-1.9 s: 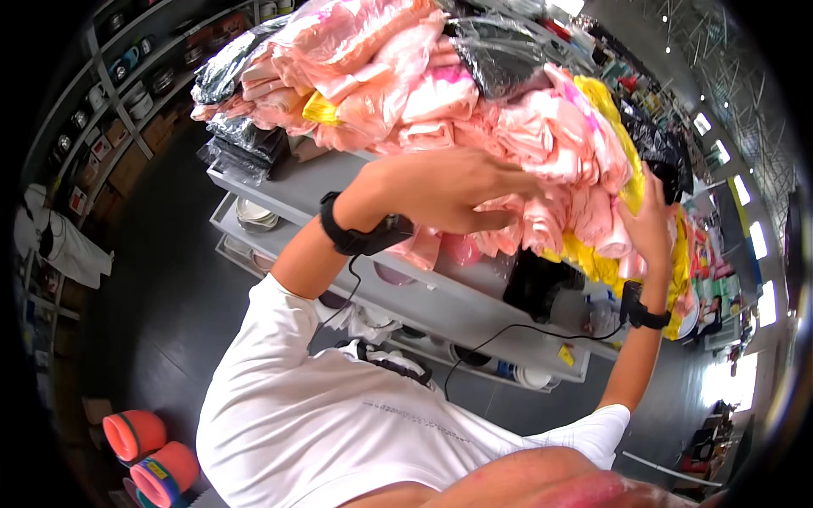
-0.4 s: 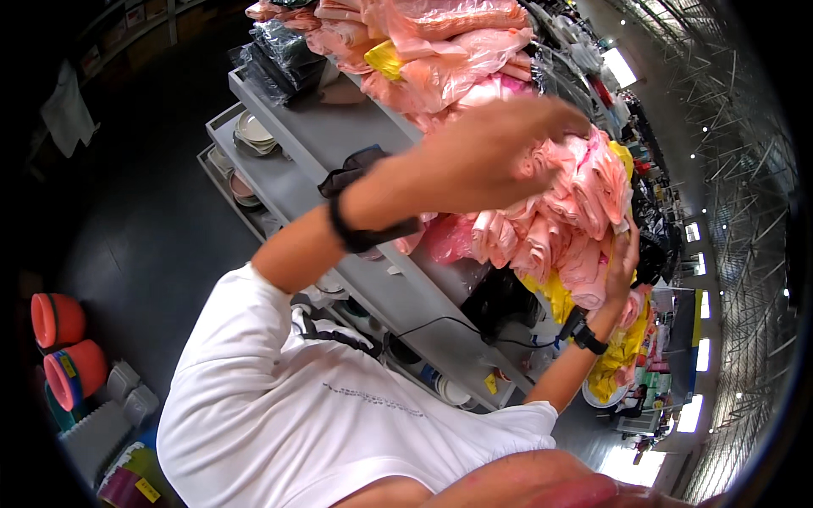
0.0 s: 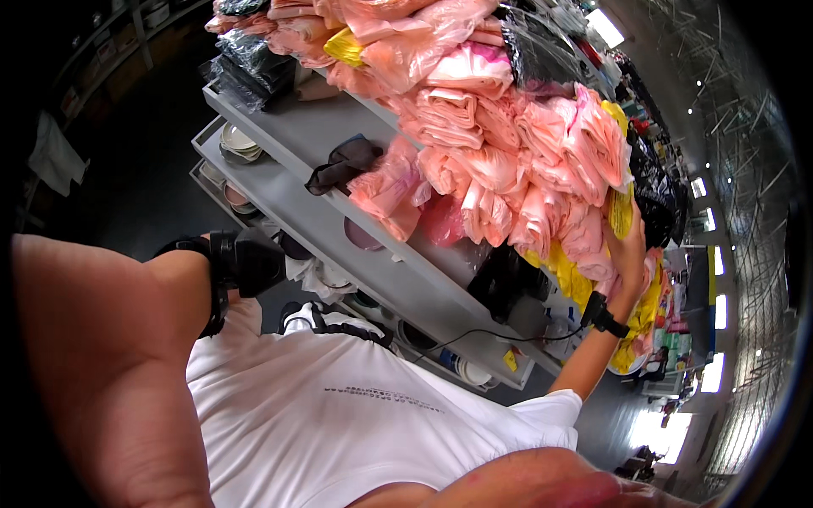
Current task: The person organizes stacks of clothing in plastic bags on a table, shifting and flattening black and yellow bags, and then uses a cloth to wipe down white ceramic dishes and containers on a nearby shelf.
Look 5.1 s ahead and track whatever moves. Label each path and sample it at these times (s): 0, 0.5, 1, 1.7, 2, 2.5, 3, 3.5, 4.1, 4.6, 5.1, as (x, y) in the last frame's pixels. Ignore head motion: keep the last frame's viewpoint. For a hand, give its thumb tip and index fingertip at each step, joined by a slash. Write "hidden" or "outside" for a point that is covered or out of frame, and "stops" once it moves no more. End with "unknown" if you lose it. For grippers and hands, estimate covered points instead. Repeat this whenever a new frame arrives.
folded yellow plastic bag bundle: (621, 171) (637, 185) (612, 177) (618, 178) (649, 204) (705, 306) (658, 284) (667, 293) stops
folded pale pink bag bundle: (597, 137) (597, 137) (597, 137) (597, 137) (597, 137) (609, 138) (600, 124) (583, 98) (577, 107) (594, 124) (594, 124)
pink bag bundle with magenta print: (559, 142) (559, 142) (559, 142) (559, 142) (559, 142) (559, 142) (559, 142) (559, 142) (559, 142) (586, 161) (590, 165)
long pink bag bundle: hidden hidden hidden hidden (620, 196) (620, 196) (620, 196) (620, 196) (620, 196) (605, 181) (620, 185)
right hand: (606, 221)/(631, 195) (644, 226)/(641, 211) (569, 215)/(608, 196) (586, 217)/(614, 193) (652, 242)/(655, 234) (681, 320)/(692, 313) (637, 326)/(649, 297) (654, 229)/(667, 203) (580, 197)/(597, 160) (599, 213)/(607, 176) (612, 223)/(615, 202)

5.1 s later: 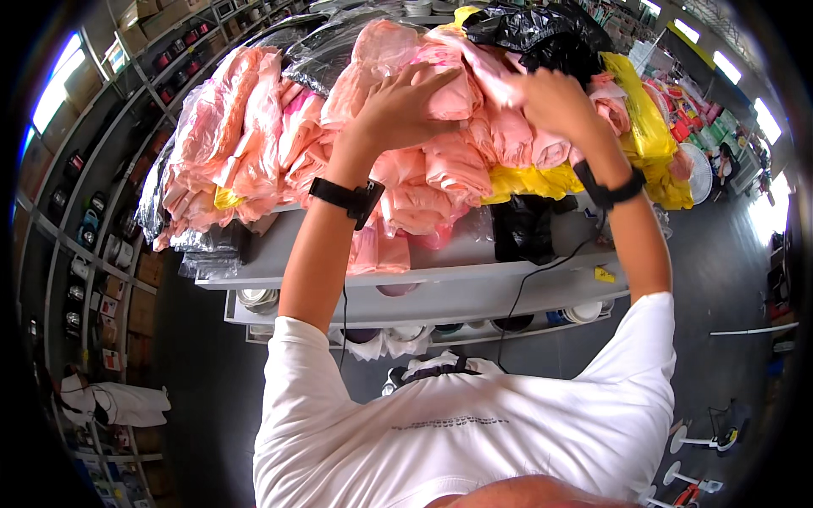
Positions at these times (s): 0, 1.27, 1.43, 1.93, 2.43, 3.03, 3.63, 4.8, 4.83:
folded pale pink bag bundle: (368, 70) (368, 70) (368, 70) (368, 70) (368, 70) (368, 70) (383, 79) (427, 71) (427, 72)
pink bag bundle with magenta print: (447, 84) (449, 72) (445, 71) (458, 58) (449, 34) (500, 71) (500, 96) stops
long pink bag bundle: (483, 69) (512, 102) stops
left hand: (458, 130)/(456, 70) (452, 108)/(459, 58) (454, 104)/(454, 61) (471, 94)/(469, 52) (453, 82)/(463, 29) (515, 122)/(529, 92) (381, 130)/(370, 79) (468, 140)/(448, 80) (470, 139)/(447, 80)
right hand: (527, 100)/(511, 82) (475, 69)/(486, 68) (471, 71)/(473, 66) (490, 29)/(487, 23) (484, 36)/(476, 10) (485, 46)/(481, 28) (471, 52)/(461, 44) (435, 77)/(426, 58) (434, 76)/(429, 57)

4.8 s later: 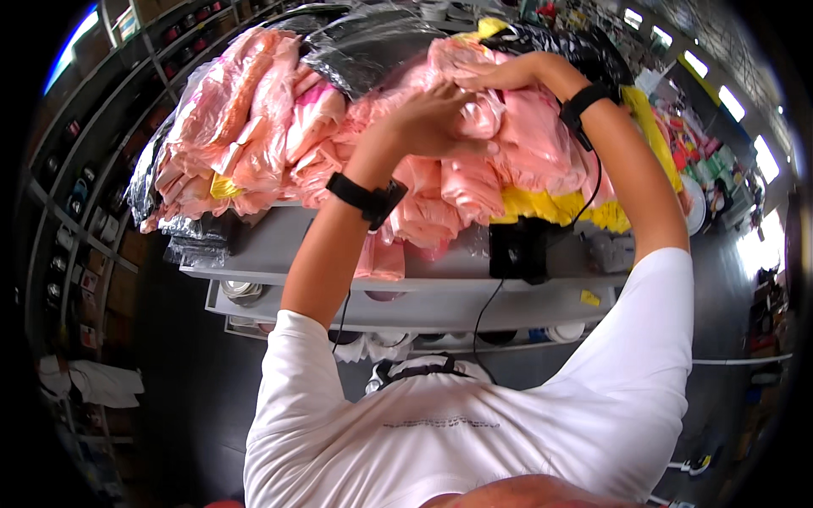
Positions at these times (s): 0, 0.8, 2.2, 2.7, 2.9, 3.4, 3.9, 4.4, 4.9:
black plastic bag with printed logo: (565, 46) (554, 52) (662, 144) (676, 171) (650, 168) (656, 171) (647, 163) (664, 172) (628, 157)
plain black plastic bag: hidden (590, 95) (597, 178) (581, 185) (562, 193) (573, 199) (571, 188) (588, 194) (568, 209)
left hand: (492, 156)/(474, 92) (467, 147)/(475, 111) (552, 162)/(536, 135) (498, 175)/(507, 125) (443, 194)/(472, 130) (516, 188)/(533, 151) (594, 219)/(579, 183) (561, 199)/(569, 190) (556, 182)/(575, 175)
right hand: (460, 86)/(454, 65) (581, 72)/(592, 43) (629, 161)/(622, 127) (620, 203)/(622, 140) (647, 134)/(649, 100) (608, 116)/(616, 87) (598, 203)/(594, 155) (676, 148)/(658, 94) (596, 109)/(581, 70)

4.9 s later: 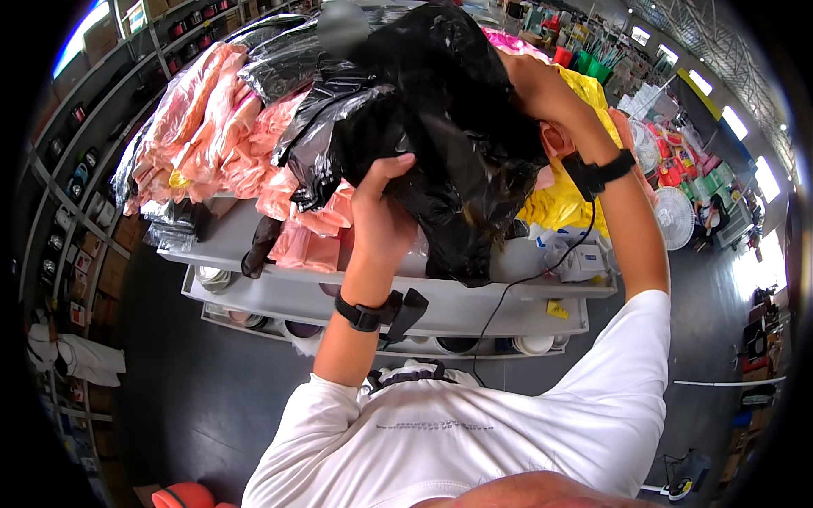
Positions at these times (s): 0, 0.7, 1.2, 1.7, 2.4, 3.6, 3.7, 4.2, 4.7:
black plastic bag with printed logo: (426, 108) (479, 76) (492, 109) (492, 107) (497, 93) (481, 75) (488, 75) (484, 77) (457, 74)
plain black plastic bag: (464, 197) (475, 142) (480, 165) (464, 171) (476, 169) (496, 146) stops
left hand: (398, 158)/(426, 150) (395, 52)/(370, 46) (494, 88)/(512, 55) (454, 135)/(446, 77) (467, 99)/(496, 79) (415, 59)/(413, 8) (413, 55)/(412, 8) (424, 62)/(422, 26) (395, 4)/outside
right hand: (511, 94)/(488, 54) (560, 60)/(556, 49) (536, 87)/(540, 59) (556, 109)/(563, 89) (553, 60)/(554, 59) (600, 110)/(587, 81) (605, 110)/(591, 81) (618, 118)/(605, 91) (496, 145)/(529, 101)

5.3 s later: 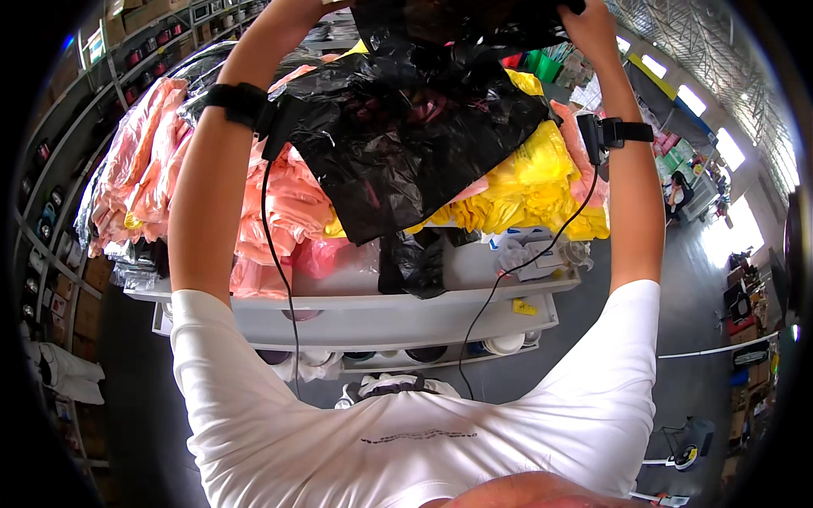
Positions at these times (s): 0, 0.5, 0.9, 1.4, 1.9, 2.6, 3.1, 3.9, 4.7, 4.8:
black plastic bag with printed logo: (457, 23) (505, 22) (534, 83) (516, 16) (506, 12) (513, 24) (515, 19) (444, 106) (449, 121) (444, 126)
left hand: outside (424, 26)/outside (450, 110)/(440, 54) outside outside outside outside (374, 90)/(354, 38) (390, 131)/(389, 90) (408, 154)/(400, 107)
right hand: (574, 16)/(573, 4) (602, 12)/(609, 5) outside (605, 7)/(612, 4) (611, 9)/(601, 4) (653, 16)/(641, 10) (698, 9)/outside (444, 225)/(425, 209) (556, 100)/(552, 97) (563, 99)/(556, 97)

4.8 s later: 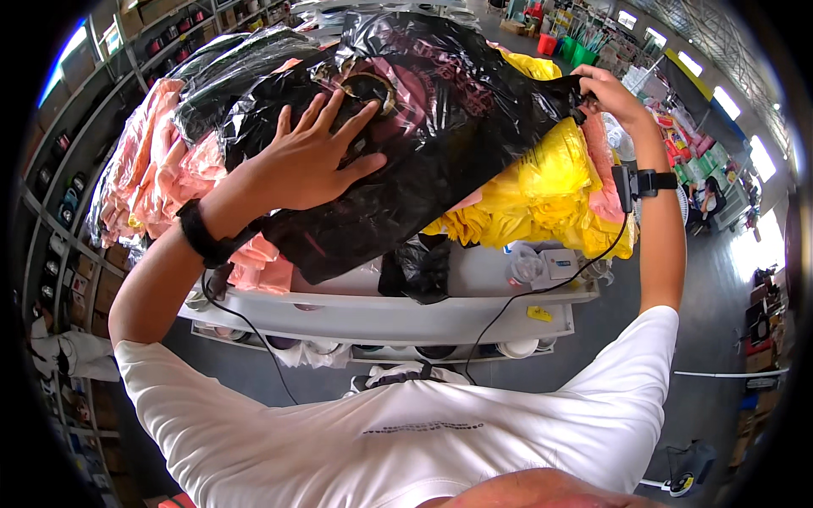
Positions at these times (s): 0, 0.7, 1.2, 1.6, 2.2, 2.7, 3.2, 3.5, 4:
black plastic bag with printed logo: (406, 127) (386, 130) (374, 129) (395, 127) (417, 126) (390, 125) (375, 129) stops
left hand: (375, 160)/(368, 103) (396, 178)/(386, 123) (399, 179)/(389, 124) unknown
right hand: (578, 85)/(569, 83) (449, 13)/(435, 14) (441, 24)/(405, 8) (435, 9)/outside outside (439, 40)/(460, 43) (528, 45)/(557, 60) (585, 91)/(586, 122) (570, 68)/(571, 60)

